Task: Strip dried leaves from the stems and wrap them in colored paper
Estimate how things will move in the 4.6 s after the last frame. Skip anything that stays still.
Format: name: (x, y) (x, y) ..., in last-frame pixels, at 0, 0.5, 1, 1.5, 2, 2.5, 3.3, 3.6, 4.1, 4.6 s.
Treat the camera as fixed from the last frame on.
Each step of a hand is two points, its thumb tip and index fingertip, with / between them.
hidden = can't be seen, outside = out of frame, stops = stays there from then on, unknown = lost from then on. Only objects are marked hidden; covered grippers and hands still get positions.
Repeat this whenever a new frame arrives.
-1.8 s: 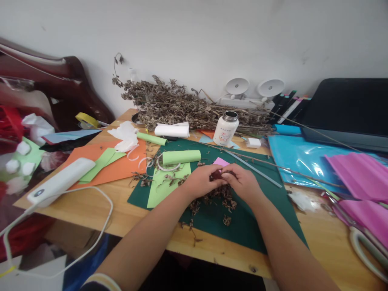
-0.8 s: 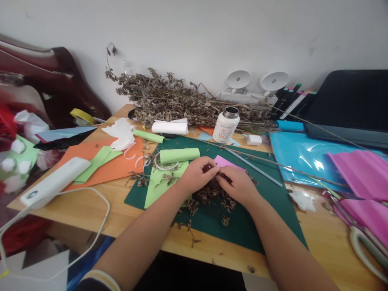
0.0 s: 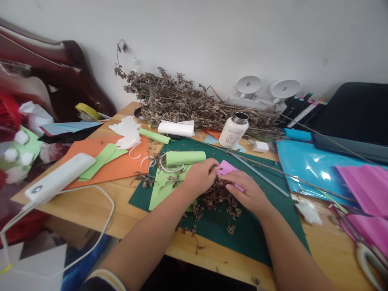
small pink paper rectangle: (230, 173) (230, 173) (232, 177) (223, 174) (223, 165) (229, 179) (235, 177) (240, 174) (241, 174) (264, 155)
pile of loose dried leaves: (217, 197) (217, 197) (217, 197) (217, 197) (217, 197) (217, 197) (217, 197) (217, 197) (217, 197) (227, 192)
left hand: (217, 168)/(219, 167) (213, 165)/(216, 164) (213, 166)/(216, 168) (223, 173)/(220, 163) (216, 170)/(217, 169) (219, 169)/(220, 172) (216, 163)/(205, 171) (216, 164)/(216, 165) (220, 168)/(217, 159) (235, 191)/(235, 176)
right hand: (228, 184)/(219, 179) (237, 172)/(232, 170) (235, 179)/(239, 173) (236, 177)/(235, 175) (239, 177)/(232, 169) (241, 172)/(239, 171) (246, 169)/(246, 177) (250, 167)/(247, 168) (245, 167)/(243, 167) (273, 159)/(266, 159)

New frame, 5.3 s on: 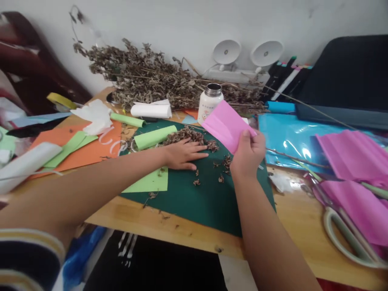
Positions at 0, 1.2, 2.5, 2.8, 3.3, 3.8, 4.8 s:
small pink paper rectangle: (228, 126) (196, 152) (206, 141) (210, 136) (230, 131) (205, 135) (195, 145)
pile of loose dried leaves: (188, 139) (175, 131) (175, 131) (175, 131) (175, 131) (174, 129) (168, 130)
wide green paper roll: (156, 137) (150, 135) (150, 135) (150, 135) (150, 135) (142, 137) (149, 135)
left hand: (196, 169)/(209, 157) (146, 267)/(158, 223) (192, 231)/(198, 189) (203, 192)/(204, 165) (237, 200)/(234, 172) (184, 138)/(178, 124) (181, 144)/(188, 141)
right hand: (247, 131)/(242, 129) (211, 148)/(208, 144) (218, 140)/(214, 138) (226, 136)/(220, 135) (250, 137)/(241, 131) (223, 136)/(215, 129) (211, 141)/(205, 135)

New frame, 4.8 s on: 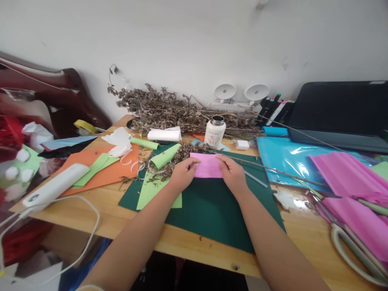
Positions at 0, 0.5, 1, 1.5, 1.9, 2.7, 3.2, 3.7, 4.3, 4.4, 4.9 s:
small pink paper rectangle: (207, 166) (201, 158) (208, 170) (209, 184) (208, 189) (208, 197) stops
small clump of dried leaves: hidden hidden hidden (234, 177) (235, 176) (224, 174) (220, 166) stops
left hand: (195, 165)/(200, 162) (189, 159)/(193, 156) (204, 174)/(204, 162) (207, 185)/(204, 182) (207, 191)/(207, 176) (210, 184)/(208, 181) (208, 189)/(202, 187) (209, 188)/(204, 186) (205, 190)/(197, 184) (206, 192)/(199, 187) (208, 197)/(204, 188)
right hand: (220, 162)/(215, 157) (219, 163)/(215, 155) (222, 174)/(213, 177) (239, 158)/(233, 160) (231, 165)/(231, 163) (220, 174)/(220, 174) (228, 168)/(227, 167) (219, 169)/(217, 163) (225, 167)/(221, 165) stops

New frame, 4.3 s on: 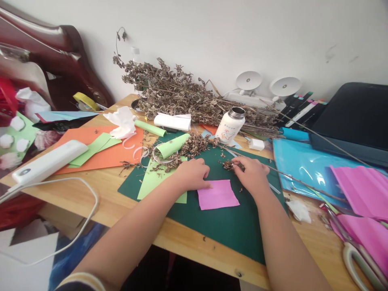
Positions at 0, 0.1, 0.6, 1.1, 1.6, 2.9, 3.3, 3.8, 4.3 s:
small pink paper rectangle: (217, 195) (217, 195) (217, 195) (220, 188) (217, 189) (217, 189) (217, 189) (223, 188) (211, 142)
small clump of dried leaves: (231, 165) (232, 165) (233, 164) (232, 169) (217, 177) (220, 174) (225, 171) (234, 172) (245, 174)
left hand: (213, 188)/(205, 180) (214, 190)/(206, 183) (216, 196)/(212, 186) (218, 179)/(214, 176) (202, 163)/(205, 165) (210, 183)/(212, 180) (206, 163)/(210, 151) (213, 185)/(208, 178) (180, 158)/(179, 161)
right hand: (236, 166)/(231, 162) (235, 168)/(231, 162) (234, 165)/(230, 164) (229, 168)/(226, 165) (215, 177)/(211, 176) (220, 175)/(215, 171) (231, 165)/(222, 160) (220, 175)/(221, 177) (302, 167)/(296, 164)

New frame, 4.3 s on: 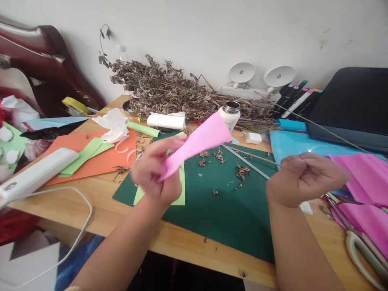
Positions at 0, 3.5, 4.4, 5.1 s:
small pink paper rectangle: (197, 143) (221, 145) stops
pile of loose dried leaves: (190, 144) (190, 144) (198, 144) (202, 141)
left hand: (170, 161)/(169, 165) (186, 265)/(198, 245) (188, 136)/(195, 131) (202, 150)/(201, 133)
right hand: (301, 160)/(294, 157) (235, 150)/(235, 140) (226, 155)/(225, 148) (225, 155)/(224, 149)

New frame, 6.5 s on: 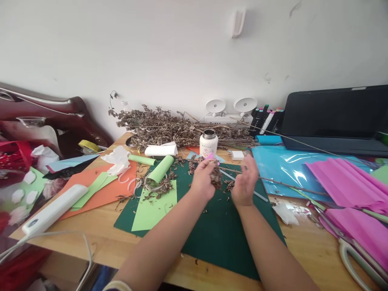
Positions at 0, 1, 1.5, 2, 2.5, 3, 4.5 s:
pile of loose dried leaves: (216, 176) (232, 180) stops
long bare plant stem: (270, 180) (270, 180) (270, 180) (270, 180) (270, 180) (270, 180) (300, 109)
left hand: (213, 163)/(213, 160) (192, 168)/(184, 159) (202, 174)/(199, 160) (197, 163)/(201, 161) (205, 154)/(204, 151) (215, 153)/(214, 156) (194, 142)/(193, 142)
right hand: (244, 175)/(250, 159) (243, 167)/(241, 159) (240, 165)/(239, 159) (239, 165)/(238, 159) (244, 166)/(243, 158) (229, 170)/(227, 161) (214, 181)/(212, 172)

